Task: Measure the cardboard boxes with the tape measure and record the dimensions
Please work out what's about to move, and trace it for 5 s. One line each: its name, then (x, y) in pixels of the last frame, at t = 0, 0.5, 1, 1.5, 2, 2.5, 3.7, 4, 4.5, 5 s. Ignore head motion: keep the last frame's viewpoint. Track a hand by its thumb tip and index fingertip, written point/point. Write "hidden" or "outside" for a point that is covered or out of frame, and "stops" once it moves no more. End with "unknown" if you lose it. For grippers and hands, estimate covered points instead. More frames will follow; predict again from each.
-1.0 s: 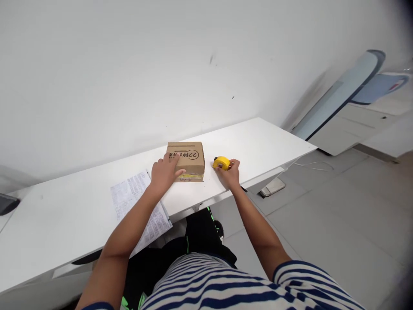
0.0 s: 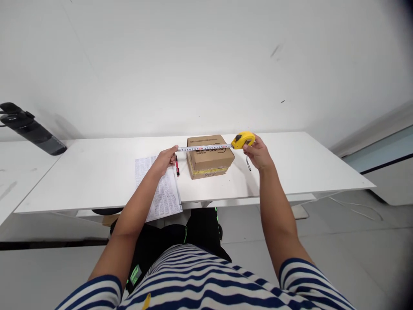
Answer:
brown cardboard box: (209, 157) (209, 157) (209, 157) (209, 157) (209, 157) (200, 156) stops
yellow tape measure: (243, 139) (240, 139) (221, 168) (220, 164) (235, 173) (245, 179) (237, 143) (234, 142) (236, 143) (194, 191)
left hand: (180, 143)/(173, 155) (193, 150)/(185, 160) (208, 126)/(203, 133) (209, 132)/(202, 137) (237, 147)/(226, 156) (188, 171)/(179, 152) (191, 146)/(181, 151) (192, 147)/(182, 152) (191, 145)/(180, 154) (172, 182)/(167, 194)
right hand: (243, 145)/(247, 133) (239, 150)/(246, 137) (211, 174)/(227, 174) (212, 166)/(227, 167) (224, 174)/(242, 179) (241, 178)/(245, 178) (238, 150)/(246, 135) (233, 150)/(241, 134) (237, 152)/(244, 137) (200, 196)/(200, 178)

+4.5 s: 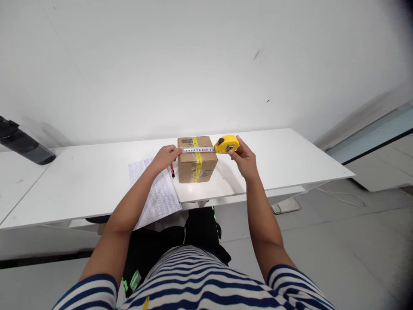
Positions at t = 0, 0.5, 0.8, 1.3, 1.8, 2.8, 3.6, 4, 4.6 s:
yellow tape measure: (227, 144) (190, 191) (145, 201) (151, 163) (151, 166) (155, 168) stops
red and black pen: (172, 170) (172, 170) (172, 170) (174, 169) (164, 154) (170, 159) stops
left hand: (184, 148)/(175, 157) (167, 185)/(163, 197) (128, 190)/(147, 190) (159, 164)/(150, 160) (157, 166)/(153, 159) (163, 171)/(158, 163) (158, 171)/(158, 165) (161, 170)/(159, 164) (157, 174)/(159, 163)
right hand: (229, 152)/(234, 137) (196, 197)/(194, 180) (151, 209)/(145, 196) (169, 164)/(173, 155) (164, 152)/(167, 152) (160, 160)/(164, 166) (162, 159)/(166, 165) stops

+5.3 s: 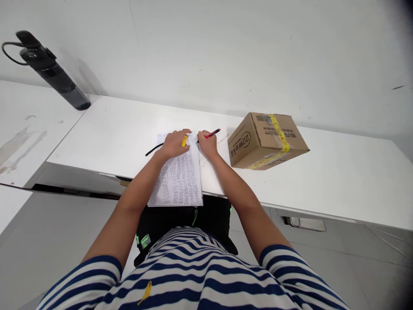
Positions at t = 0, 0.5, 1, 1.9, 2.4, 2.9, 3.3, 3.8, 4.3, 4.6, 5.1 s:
yellow tape measure: (183, 140) (184, 140) (183, 141) (200, 141) (270, 184) (301, 186) (322, 175) (334, 156) (350, 128) (337, 127) (312, 173)
left hand: (188, 146)/(191, 133) (188, 146)/(188, 138) (190, 147)/(189, 136) (199, 123)/(202, 129) (306, 191)/(296, 168) (308, 172)/(288, 176) (320, 169)/(284, 177) (326, 152)/(282, 161) (259, 124)/(244, 134) (269, 131)/(251, 139) (284, 85)/(268, 95)
right hand: (200, 133)/(206, 140) (200, 132)/(204, 140) (202, 132)/(202, 127) (189, 169)/(207, 139) (247, 189)/(281, 186) (279, 192)/(285, 175) (358, 196)/(301, 162) (320, 155)/(356, 145) (333, 123)/(358, 115) (320, 123)/(347, 111) (311, 172)/(346, 165)

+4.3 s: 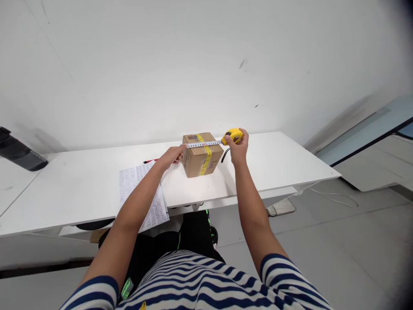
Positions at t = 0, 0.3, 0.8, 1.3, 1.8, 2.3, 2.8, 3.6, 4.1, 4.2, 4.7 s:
brown cardboard box: (202, 155) (202, 155) (202, 155) (202, 155) (202, 155) (194, 152) (198, 154) (166, 158) stops
yellow tape measure: (233, 136) (227, 137) (226, 167) (208, 155) (214, 163) (217, 182) (221, 179) (209, 170) (192, 148) (194, 141) (191, 135)
left hand: (188, 146)/(182, 155) (195, 149)/(189, 157) (192, 122)/(189, 128) (199, 132)/(194, 138) (214, 150)/(209, 150) (194, 162)/(194, 145) (197, 162)/(200, 150) (171, 167)/(168, 161) (166, 161)/(158, 169) (164, 163)/(156, 172) (180, 167)/(170, 179)
right hand: (227, 135)/(239, 128) (220, 137)/(232, 127) (218, 166)/(233, 156) (200, 155)/(210, 147) (204, 166)/(217, 157) (210, 183)/(224, 176) (220, 176)/(225, 179) (202, 177)/(215, 165) (195, 154)/(189, 142) (200, 144)/(192, 135) (197, 136)/(187, 132)

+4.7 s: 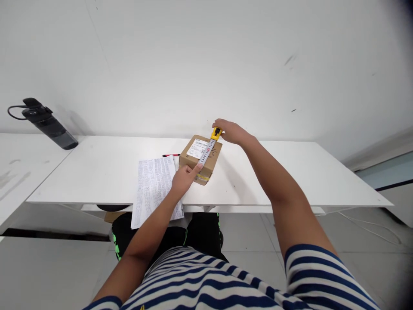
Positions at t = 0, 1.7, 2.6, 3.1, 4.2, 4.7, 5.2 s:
yellow tape measure: (217, 133) hidden (161, 168) (165, 171) stops
red and black pen: (171, 155) (169, 157) (183, 161) stops
right hand: (222, 135)/(212, 129) (177, 158)/(178, 147) (173, 153)/(175, 159) (171, 160)/(177, 165) stops

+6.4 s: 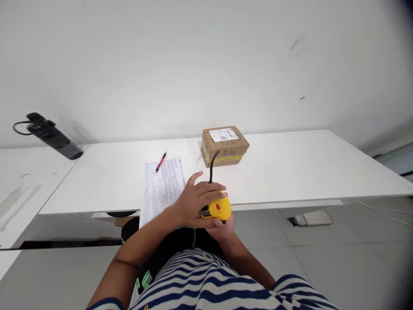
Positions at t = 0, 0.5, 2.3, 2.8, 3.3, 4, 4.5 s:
yellow tape measure: (218, 208) (240, 185) (258, 129) (258, 157) (250, 172) (235, 151) (236, 156)
left hand: (224, 228)/(232, 198) (237, 191)/(237, 164) unknown
right hand: (215, 200)/(197, 189) (253, 190)/(235, 182) (254, 123)/(259, 127) (249, 159)/(261, 150) (242, 175)/(260, 171) (228, 155)/(232, 165) (231, 160)/(242, 154)

